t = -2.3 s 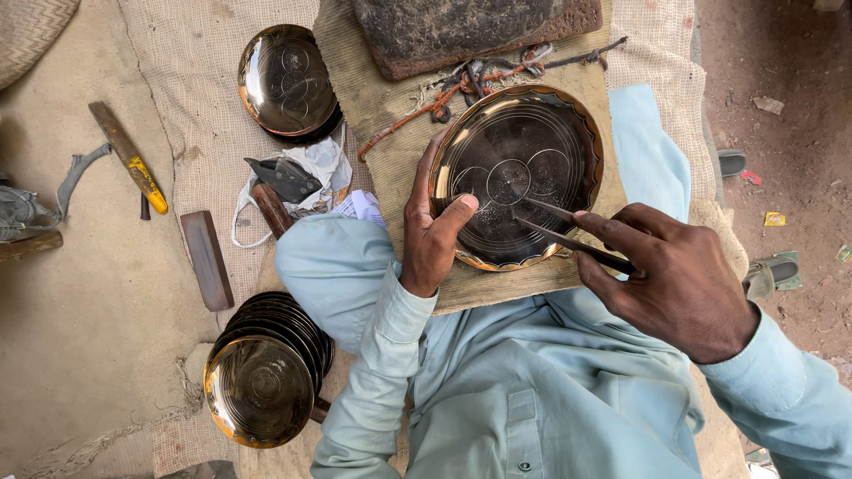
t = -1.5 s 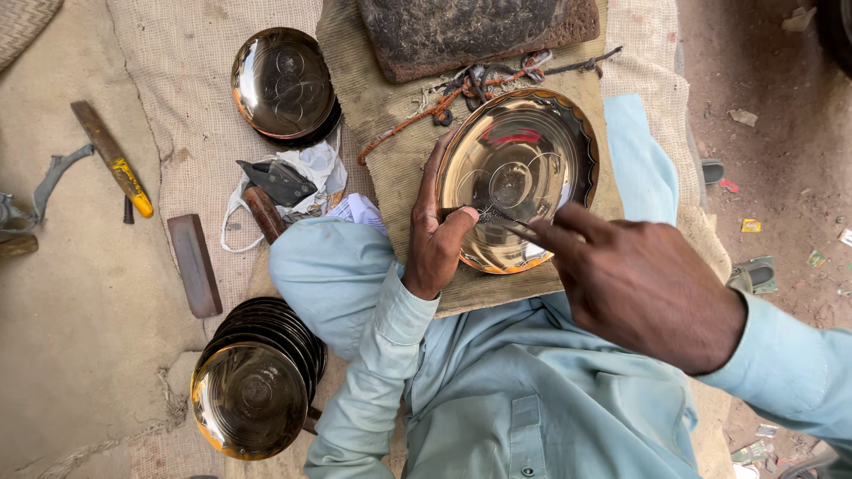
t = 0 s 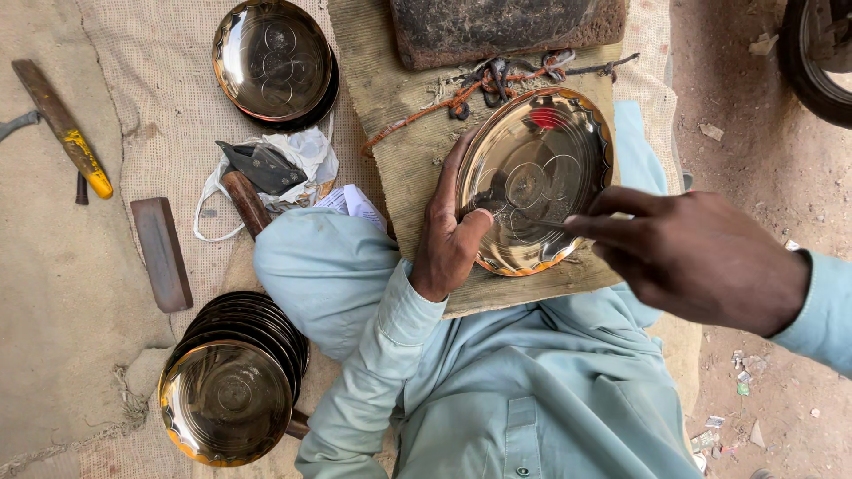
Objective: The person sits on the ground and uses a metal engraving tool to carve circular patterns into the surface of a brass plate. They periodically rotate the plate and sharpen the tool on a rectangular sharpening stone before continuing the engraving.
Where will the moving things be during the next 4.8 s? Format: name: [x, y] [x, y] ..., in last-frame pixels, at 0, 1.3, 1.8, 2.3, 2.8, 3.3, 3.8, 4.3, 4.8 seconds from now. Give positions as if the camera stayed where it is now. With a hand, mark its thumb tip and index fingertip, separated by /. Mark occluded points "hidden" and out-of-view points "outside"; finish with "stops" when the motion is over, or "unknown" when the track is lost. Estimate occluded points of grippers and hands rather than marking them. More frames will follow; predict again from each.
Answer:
engraved brass plate: [535, 182] [515, 215] [515, 215] [567, 234] [695, 53] stops
metal engraving dividers: [566, 229] [627, 243] [643, 256] [655, 189] [725, 81] [711, 191] [670, 278] [600, 331] [655, 250]
rectangular sharpening stone: [161, 254] [161, 254] [135, 263] [323, 306] [510, 273] [546, 264] [557, 263] [562, 268] [555, 251]
left hand: [482, 215]/[474, 130] [210, 343]/[219, 343] [173, 282]/[104, 290] [354, 375]/[298, 314] [504, 321]/[488, 262] [528, 324]/[519, 250] [533, 317]/[533, 255] [535, 310]/[535, 248] [532, 312]/[526, 251]
right hand: [615, 260]/[572, 228] [610, 271]/[626, 239] [636, 279]/[645, 241] [624, 214]/[668, 140] [695, 89]/[719, 67] [682, 211]/[697, 168] [661, 296]/[672, 255] [640, 313]/[639, 311] [640, 320]/[636, 308]

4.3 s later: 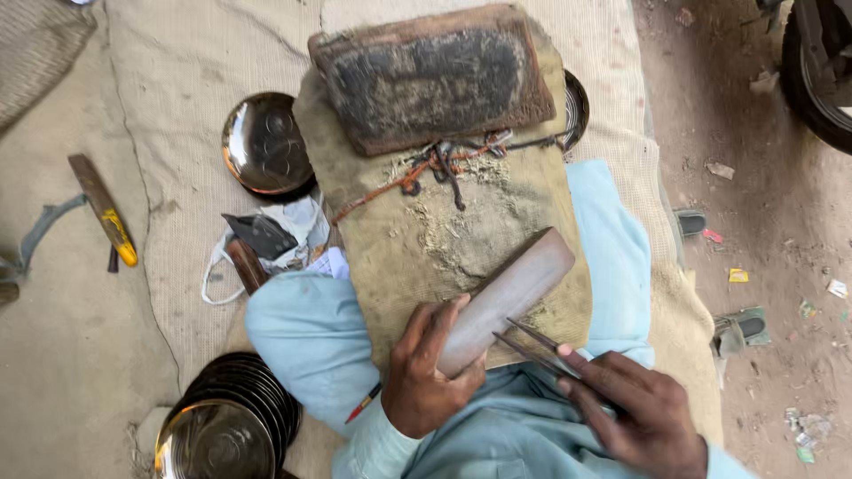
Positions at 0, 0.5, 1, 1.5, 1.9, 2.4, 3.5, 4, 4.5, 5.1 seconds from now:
metal engraving dividers: [562, 366] [602, 281] [553, 347] [550, 353] [564, 342] [558, 341] [599, 332] [565, 348] [582, 300] [603, 297]
right hand: [599, 345]/[598, 343] [600, 353]/[590, 340] [571, 349]/[562, 310] [585, 371]/[562, 332] [586, 375]/[546, 326] [572, 341]/[568, 309] [576, 350]/[573, 302] [584, 371]/[542, 323] [601, 333]/[588, 290] [580, 325]/[571, 283]

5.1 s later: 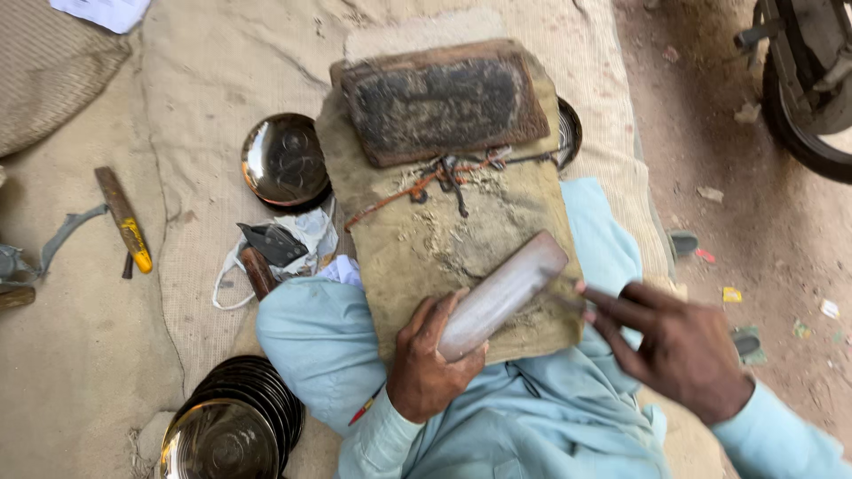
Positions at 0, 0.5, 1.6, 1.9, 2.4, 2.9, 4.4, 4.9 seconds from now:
metal engraving dividers: [592, 302] [593, 304] [599, 313] [592, 329] [583, 345] [563, 355] [569, 347] [558, 340]
left hand: [480, 346]/[461, 292] [479, 340]/[463, 277] [492, 337]/[468, 271] [490, 336]/[473, 273] [492, 337]/[472, 272] [488, 336]/[469, 275] [485, 348]/[466, 293] [486, 352]/[462, 296]
right hand: [572, 327]/[564, 290] [594, 350]/[571, 306] [610, 367]/[576, 310] [616, 364]/[582, 313] [605, 381]/[572, 325] [573, 384]/[546, 337] [582, 348]/[571, 303] [570, 343]/[569, 315]

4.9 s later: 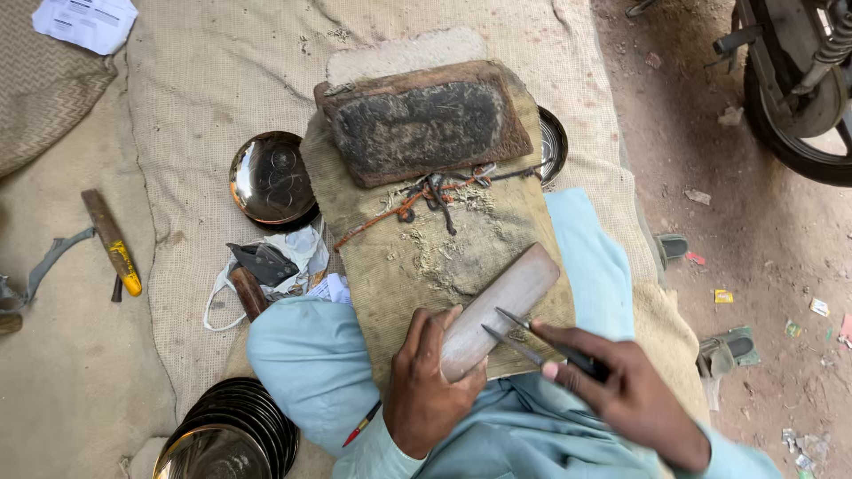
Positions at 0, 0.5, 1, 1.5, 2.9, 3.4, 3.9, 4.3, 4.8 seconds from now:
metal engraving dividers: [552, 346] [574, 345] [580, 332] [577, 291] [598, 343] [599, 333] [572, 367] [586, 340] [648, 329]
rectangular sharpening stone: [498, 313] [502, 315] [510, 319] [510, 315] [514, 319] [513, 314] [513, 324] [513, 312] [405, 337]
left hand: [482, 360]/[457, 305] [485, 365]/[461, 311] [492, 368]/[469, 309] [489, 371]/[464, 311] [491, 368]/[468, 313] [490, 362]/[467, 305] [493, 361]/[470, 301] [490, 358]/[464, 300] [396, 389]/[367, 339]
right hand: [565, 349]/[563, 320] [560, 338]/[560, 309] [589, 377]/[548, 301] [592, 352]/[563, 294] [597, 370]/[592, 339] [608, 381]/[586, 325] [597, 402]/[565, 331] [592, 348]/[570, 331] [641, 306]/[612, 297]

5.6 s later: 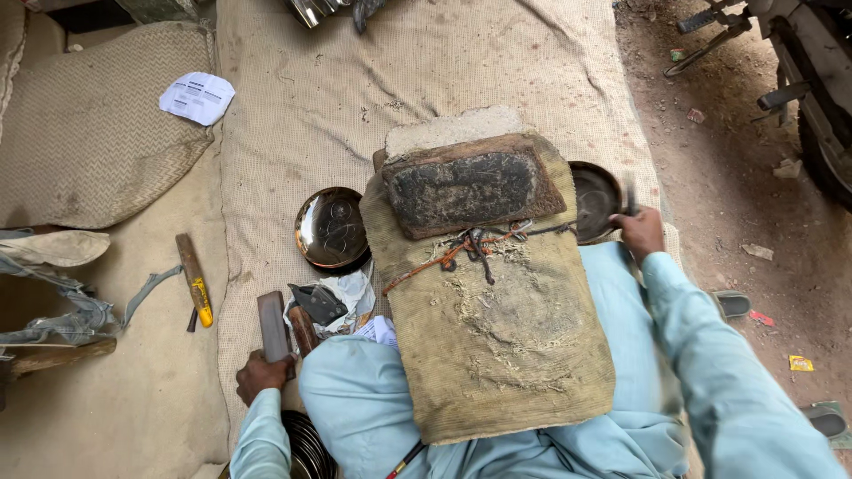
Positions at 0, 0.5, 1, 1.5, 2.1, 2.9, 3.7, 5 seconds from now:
engraved brass plate: [584, 202] [570, 316] [505, 298] [517, 282] [508, 282] [496, 286] [495, 287] [482, 288]
metal engraving dividers: [630, 202] [678, 299] [642, 354] [589, 362] [575, 354] [569, 355] [568, 355] [555, 350]
left hand: [299, 355]/[264, 352] [439, 339]/[447, 307] [458, 270]/[474, 260] [486, 307]/[489, 275] [473, 312]/[475, 273] [470, 318]/[474, 274] [470, 319]/[474, 271] [466, 318]/[472, 264]
right hand: [598, 198]/[603, 210] [639, 314]/[636, 320] [628, 386]/[626, 333] [586, 390]/[593, 347] [573, 376]/[575, 331] [570, 379]/[568, 333] [573, 378]/[564, 333] [613, 394]/[612, 371]

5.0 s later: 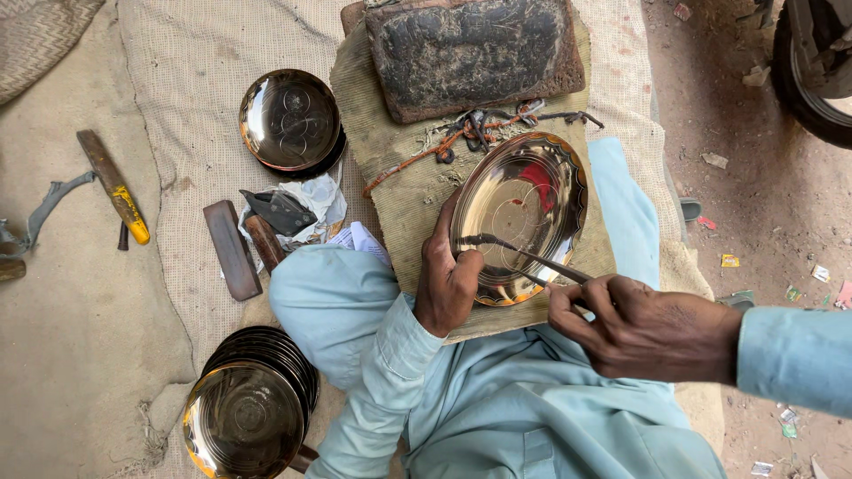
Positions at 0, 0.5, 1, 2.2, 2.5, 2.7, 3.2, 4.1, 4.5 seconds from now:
engraved brass plate: [519, 220] [519, 222] [517, 214] [558, 217] [517, 219] [523, 212] stops
metal engraving dividers: [562, 277] [579, 251] [546, 253] [683, 208] [607, 267] [603, 289] [588, 291] [563, 251] [581, 255]
left hand: [470, 249]/[476, 183] [474, 255]/[482, 196] [470, 254]/[478, 186] [526, 271]/[512, 208] [476, 227]/[469, 191] [484, 232]/[466, 183] [481, 230]/[465, 183] stops
right hand: [624, 321]/[625, 299] [588, 278]/[570, 233] [555, 271]/[597, 300] [625, 232]/[660, 218] [596, 297]/[614, 261] [600, 327]/[614, 277] [591, 321]/[585, 274] [591, 274]/[570, 254] [583, 283]/[577, 240]

